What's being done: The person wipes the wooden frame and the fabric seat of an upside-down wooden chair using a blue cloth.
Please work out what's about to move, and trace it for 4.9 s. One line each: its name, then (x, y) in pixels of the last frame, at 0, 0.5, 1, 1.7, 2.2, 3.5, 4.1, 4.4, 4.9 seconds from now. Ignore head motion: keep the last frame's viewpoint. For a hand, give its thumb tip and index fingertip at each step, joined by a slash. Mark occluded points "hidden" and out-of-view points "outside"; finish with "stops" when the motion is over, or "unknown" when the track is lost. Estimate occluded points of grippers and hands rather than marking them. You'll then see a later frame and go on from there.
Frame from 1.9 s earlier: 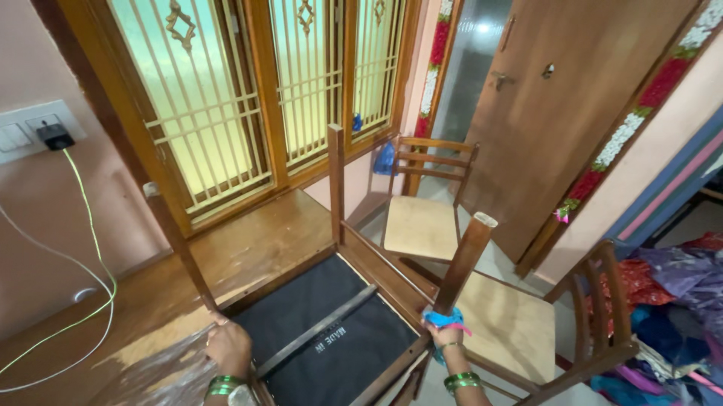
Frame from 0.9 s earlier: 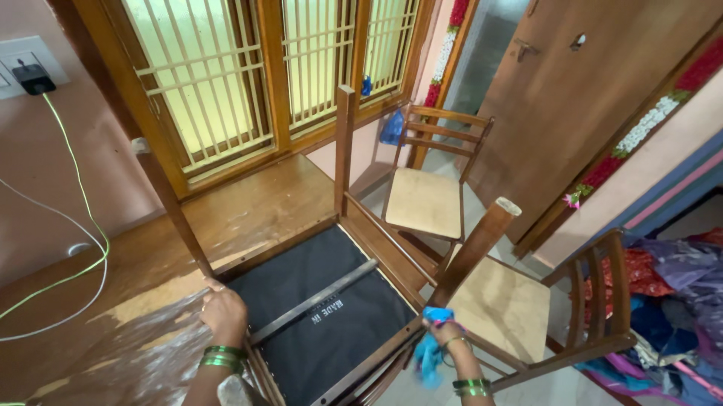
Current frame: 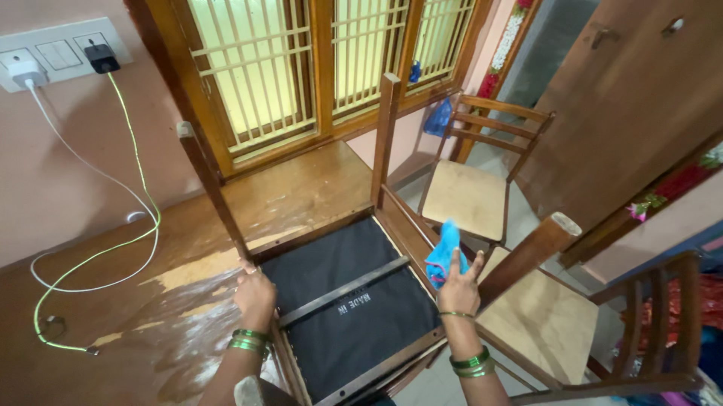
blue cloth: (445, 255) (442, 262) (436, 265) (411, 226) (411, 231) (439, 278) (416, 264) (409, 249) (374, 233)
left hand: (261, 282)/(234, 260) (276, 283)/(234, 261) (274, 283)/(232, 260) (265, 284)/(236, 264) (261, 283)/(228, 259) (273, 282)/(228, 263) stops
right hand: (452, 278)/(458, 247) (438, 271)/(453, 247) (416, 228)/(422, 220) (384, 187)/(392, 185) (417, 229)/(420, 222) (404, 299)/(421, 273) (398, 248)/(401, 229) (393, 233)/(397, 223) (362, 250)/(362, 238)

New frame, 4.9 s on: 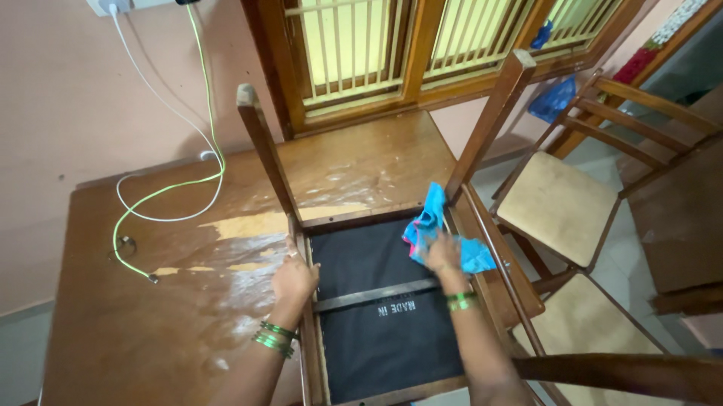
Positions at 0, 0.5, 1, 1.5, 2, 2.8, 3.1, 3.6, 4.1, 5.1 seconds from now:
blue cloth: (438, 235) (374, 244) (417, 236) (327, 248) (327, 283) (339, 303) (431, 230) (350, 234) (370, 246) (460, 261)
right hand: (421, 251)/(424, 236) (357, 265)/(353, 253) (416, 247)/(434, 224) (328, 273)/(329, 250) (332, 296)/(331, 293) (347, 291)/(334, 284) (435, 240)/(447, 219) (341, 263)/(339, 240) (392, 248)/(395, 253) (430, 265)/(430, 255)

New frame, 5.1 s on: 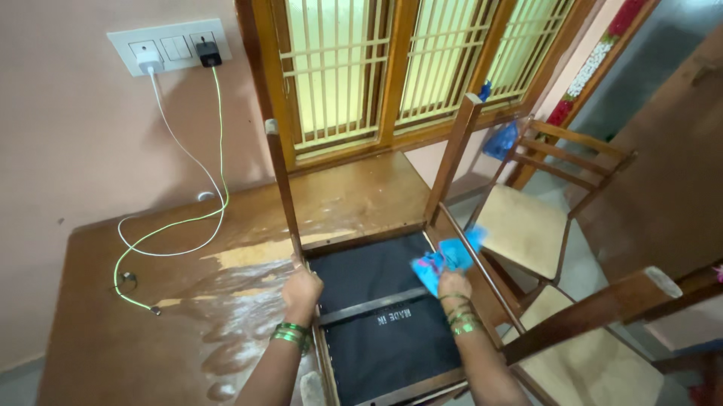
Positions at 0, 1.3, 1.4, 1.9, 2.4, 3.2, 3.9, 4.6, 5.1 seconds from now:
blue cloth: (445, 259) (360, 323) (402, 261) (426, 246) (403, 235) (393, 258) (461, 308) (470, 338) (382, 368)
right hand: (421, 266)/(419, 258) (377, 285)/(368, 276) (419, 256)/(424, 248) (413, 276)/(429, 252) (389, 254)/(402, 232) (398, 272)/(403, 270) (432, 315)/(438, 318) (459, 358)/(467, 352) (388, 403)/(395, 375)

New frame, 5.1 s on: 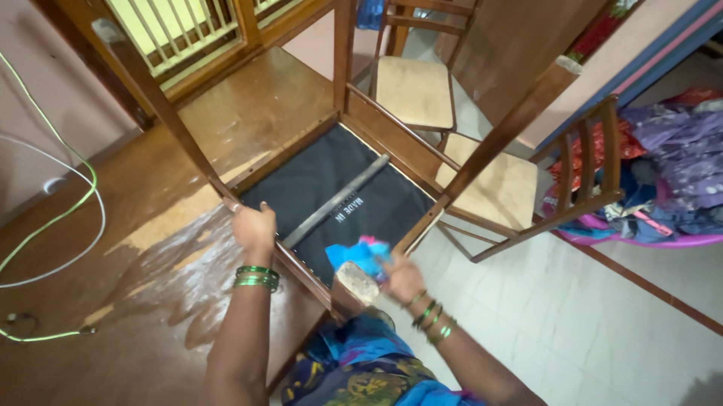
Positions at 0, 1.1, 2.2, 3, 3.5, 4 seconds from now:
blue cloth: (359, 256) (453, 187) (463, 188) (503, 137) (482, 166) (483, 131)
left hand: (264, 204)/(216, 200) (276, 231)/(261, 233) (273, 235)/(257, 240) stops
right hand: (376, 279)/(372, 255) (467, 198)/(481, 179) (459, 170)/(464, 152) (509, 135)/(515, 110) (495, 173)/(483, 153) (488, 115)/(487, 112)

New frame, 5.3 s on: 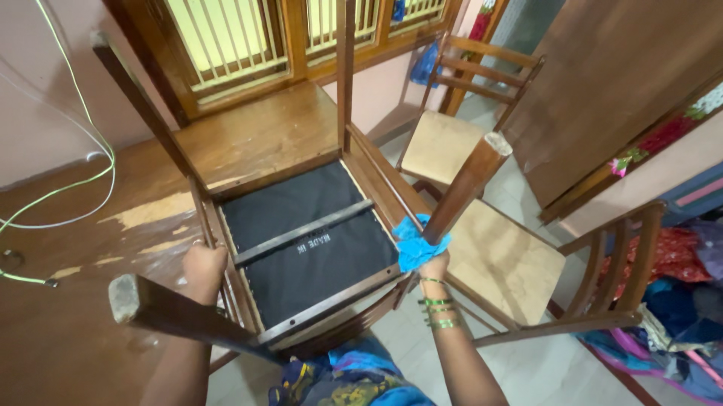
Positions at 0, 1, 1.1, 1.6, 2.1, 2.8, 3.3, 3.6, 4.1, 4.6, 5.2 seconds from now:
blue cloth: (418, 244) (466, 169) (452, 189) (415, 243) (467, 158) (414, 260) (400, 249) (390, 205) (391, 208) (382, 206) (347, 140)
left hand: (221, 249)/(209, 249) (217, 251)/(207, 251) (217, 253)/(208, 254) (219, 245)/(209, 249) (218, 254)/(209, 252) (218, 253)/(209, 253) (218, 251)/(208, 254) (216, 248)/(212, 250) (218, 243)/(208, 249) (215, 215)/(172, 194) (219, 211)/(180, 187)
right hand: (410, 238)/(416, 232) (465, 168)/(479, 158) (453, 189)/(466, 181) (411, 241)/(421, 225) (467, 161)/(481, 152) (414, 259)/(421, 263) (399, 261)/(401, 244) (389, 216)/(399, 200) (397, 215)/(408, 209) (383, 211)/(396, 210) (345, 146)/(350, 147)

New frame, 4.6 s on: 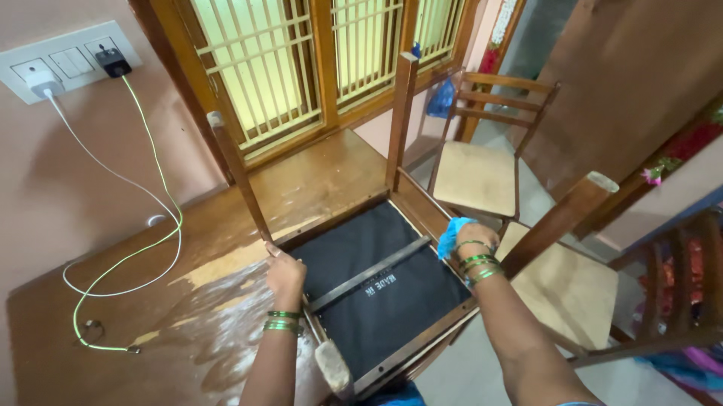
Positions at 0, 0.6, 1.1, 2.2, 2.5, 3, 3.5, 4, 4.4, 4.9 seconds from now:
blue cloth: (452, 236) (406, 176) (401, 170) (460, 227) (433, 201) (399, 172) (416, 185) (463, 234) (459, 236) (423, 196)
right hand: (454, 240)/(465, 238) (405, 182)/(409, 182) (395, 171)/(400, 173) (456, 223)/(459, 232) (435, 196)/(439, 202) (395, 166)/(401, 172) (415, 177)/(416, 190) (473, 237)/(478, 234) (470, 240)/(474, 236) (432, 189)/(435, 195)

